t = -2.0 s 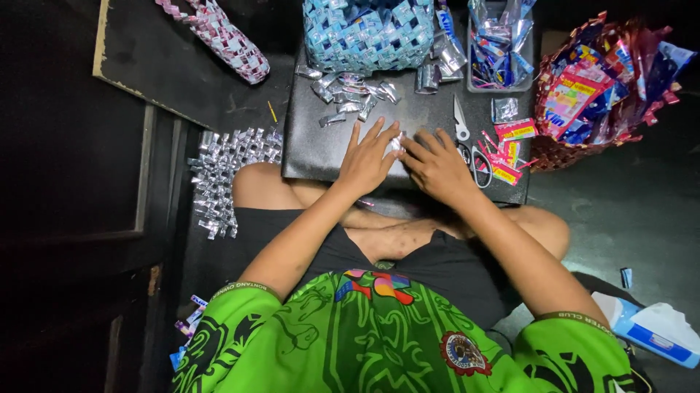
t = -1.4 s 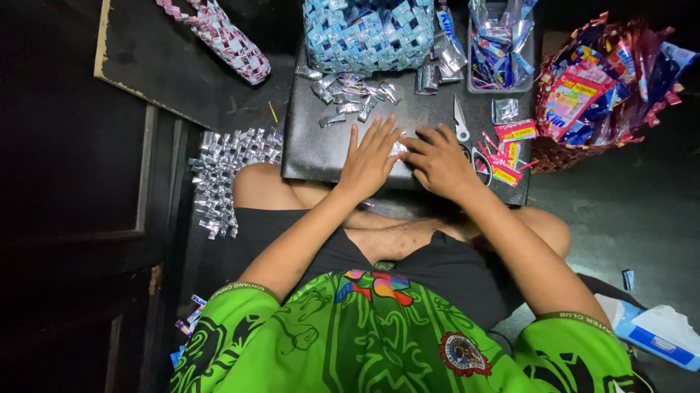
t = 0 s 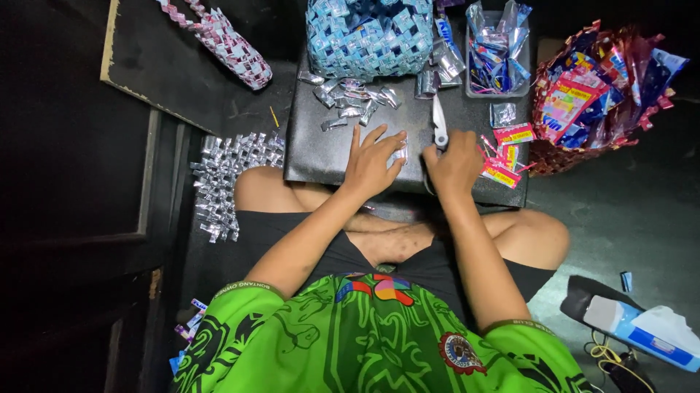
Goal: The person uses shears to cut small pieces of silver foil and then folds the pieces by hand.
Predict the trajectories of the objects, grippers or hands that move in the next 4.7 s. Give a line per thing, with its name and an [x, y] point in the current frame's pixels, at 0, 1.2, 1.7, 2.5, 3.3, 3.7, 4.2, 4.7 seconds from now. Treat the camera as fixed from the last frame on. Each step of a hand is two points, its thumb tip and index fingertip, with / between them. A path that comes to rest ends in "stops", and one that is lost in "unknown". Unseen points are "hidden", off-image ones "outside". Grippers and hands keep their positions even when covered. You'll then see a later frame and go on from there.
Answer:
shears with black and grey handles: [442, 143] [420, 118] [421, 116] [459, 111] [422, 116] [452, 119] [437, 163] [440, 163]
left hand: [402, 158]/[402, 144] [400, 164]/[395, 138] [392, 158]/[395, 142] [400, 162]/[408, 139] [401, 160]/[400, 156] [408, 173]/[397, 169] [403, 172]/[400, 169] [402, 170]/[400, 168]
right hand: [433, 150]/[448, 137] [412, 109]/[428, 103] [413, 109]/[427, 105] [454, 100]/[464, 101] [419, 109]/[429, 110] [439, 111]/[451, 113] [422, 167]/[433, 153] [425, 168]/[431, 153]

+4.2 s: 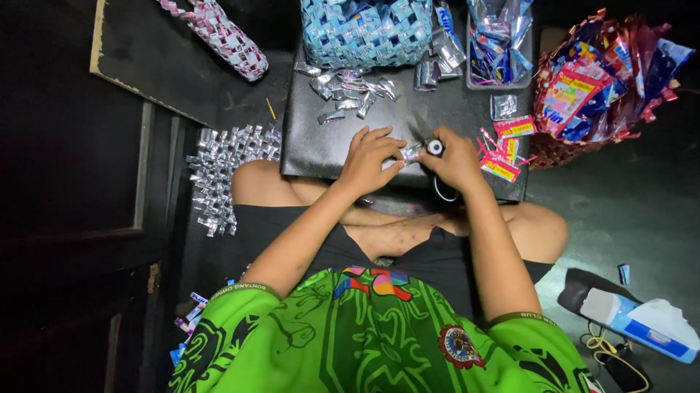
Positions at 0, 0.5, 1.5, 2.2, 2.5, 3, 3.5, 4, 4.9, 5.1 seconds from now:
shears with black and grey handles: [436, 154] [439, 155] [434, 151] [444, 121] [461, 97] [455, 92] [451, 128] [459, 136] stops
small folded silver foil wrapper piece: [408, 154] [409, 153] [415, 156] [409, 158] [414, 154] [412, 157] [409, 150] [400, 161] [391, 188] [392, 198]
left hand: [402, 164]/[398, 161] [400, 162]/[399, 160] [408, 165]/[405, 162] [410, 168]/[404, 168] [408, 168]/[402, 168] [409, 172]/[404, 169] [406, 161]/[400, 139] [395, 156]/[392, 158] [379, 187]/[376, 192] [379, 191]/[377, 198]
right hand: [421, 159]/[432, 144] [424, 159]/[430, 144] [427, 158]/[435, 141] [441, 95]/[451, 101] [459, 71]/[469, 78] [452, 71]/[461, 76] [425, 125]/[436, 113] [411, 160]/[407, 150] [417, 194]/[405, 190] [409, 191]/[406, 197]

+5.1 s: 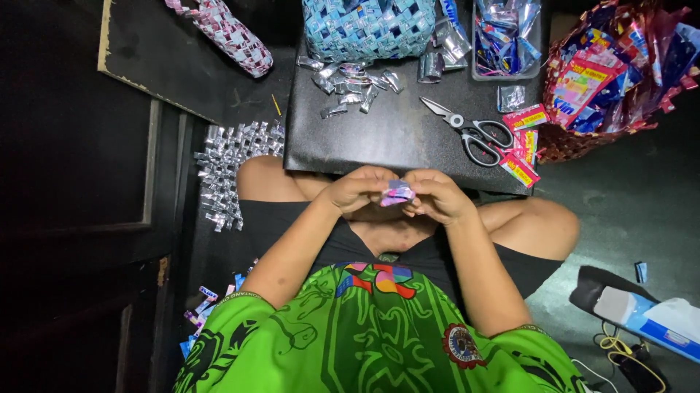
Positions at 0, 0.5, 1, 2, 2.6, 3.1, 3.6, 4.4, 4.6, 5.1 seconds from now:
small folded silver foil wrapper piece: [397, 193] [395, 193] [394, 193] [402, 180] [406, 175] [411, 169] [402, 169] [400, 169] [395, 175] [387, 169]
left hand: [383, 186]/[381, 193] [379, 194]/[387, 195] [379, 205]/[385, 203] [406, 192]/[397, 186] [398, 177]/[392, 177] [398, 187]/[397, 162] [388, 168]/[387, 164] [385, 162]/[395, 140] [386, 161]/[399, 147] [373, 160]/[378, 156]
right hand: [415, 186]/[412, 192] [408, 204]/[407, 199] [402, 207]/[403, 197] [421, 177]/[412, 158] [418, 174]/[417, 161] [424, 172]/[423, 159] [409, 173]/[406, 164] [403, 193]/[408, 176] [399, 193]/[401, 190] [393, 188]/[397, 193]

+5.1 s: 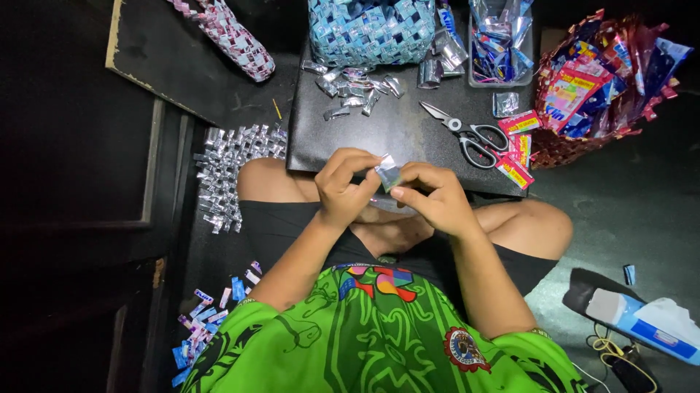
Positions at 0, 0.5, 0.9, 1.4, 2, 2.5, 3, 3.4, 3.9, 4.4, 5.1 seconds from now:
shears with black and grey handles: [465, 133] [465, 133] [465, 133] [465, 133] [465, 133] [465, 133] [465, 133] [465, 133] [465, 133] [465, 133] [425, 104]
small folded silver foil wrapper piece: [388, 172] [394, 170] [396, 162] [397, 161] [402, 167] [396, 169] [395, 156] stops
left hand: [376, 163]/[381, 159] [386, 163]/[384, 165] [384, 157]/[383, 161] [387, 160]/[374, 150] [391, 167]/[387, 155] [383, 168]/[386, 159] [382, 152]/[382, 152] [380, 157]/[376, 155] [381, 156]/[383, 149] [400, 159]/[390, 142] [400, 157]/[390, 138]
right hand: [394, 191]/[398, 196] [391, 187]/[393, 190] [401, 173]/[409, 157] [406, 172]/[408, 156] [414, 167]/[411, 167] [411, 170]/[409, 164] [407, 155]/[408, 156] [404, 159]/[404, 158] [400, 162]/[404, 160] [411, 171]/[413, 163] [417, 95]/[436, 91]

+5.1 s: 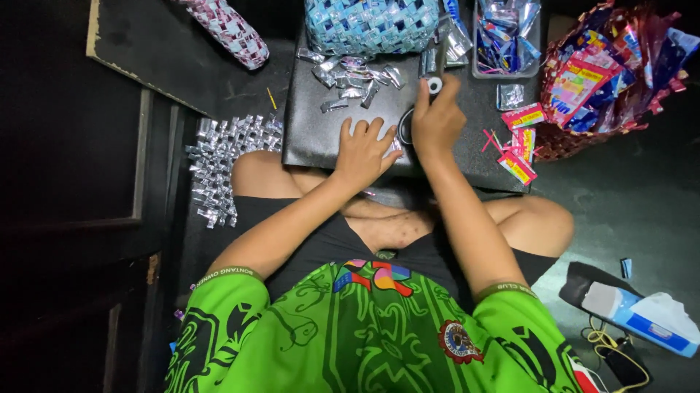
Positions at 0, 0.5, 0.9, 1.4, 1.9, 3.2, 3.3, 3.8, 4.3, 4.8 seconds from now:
shears with black and grey handles: [430, 93] [422, 95] [419, 94] [420, 81] [461, 111] [475, 113] stops
small folded silver foil wrapper piece: [395, 145] [397, 147] [397, 146] [396, 143] [393, 139] [395, 125] [395, 124] [394, 135] stops
left hand: [403, 148]/[393, 128] [403, 150]/[392, 129] [403, 153]/[390, 133] [402, 155]/[392, 127] [398, 146]/[388, 130] [389, 128]/[389, 104] [388, 128]/[382, 110] [387, 130]/[386, 129] [394, 137]/[390, 130] [399, 147]/[392, 144]
right hand: [421, 83]/[442, 79] [412, 86]/[431, 79] [408, 87]/[427, 78] [411, 73]/[428, 66] [445, 111]/[461, 104] [404, 136]/[408, 132] [404, 136]/[408, 132] [401, 139]/[403, 138] [394, 140]/[389, 134] [388, 152]/[394, 124]

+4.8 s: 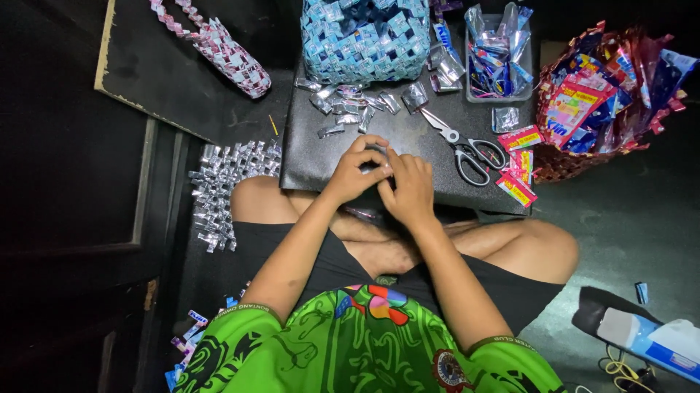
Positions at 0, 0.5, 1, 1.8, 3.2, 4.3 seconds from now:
small folded silver foil wrapper piece: [387, 162] [389, 181] [386, 188] [395, 201] [416, 203] [405, 202]
left hand: [392, 171]/[385, 168] [377, 166]/[382, 180] [372, 171]/[380, 181] [389, 222]/[384, 217] [410, 217]/[406, 201] [396, 210]/[395, 218]
right hand: [382, 176]/[386, 150] [401, 181]/[394, 176] [403, 202]/[400, 190] [405, 190]/[400, 184] [426, 183]/[432, 189] [413, 190]/[410, 187]

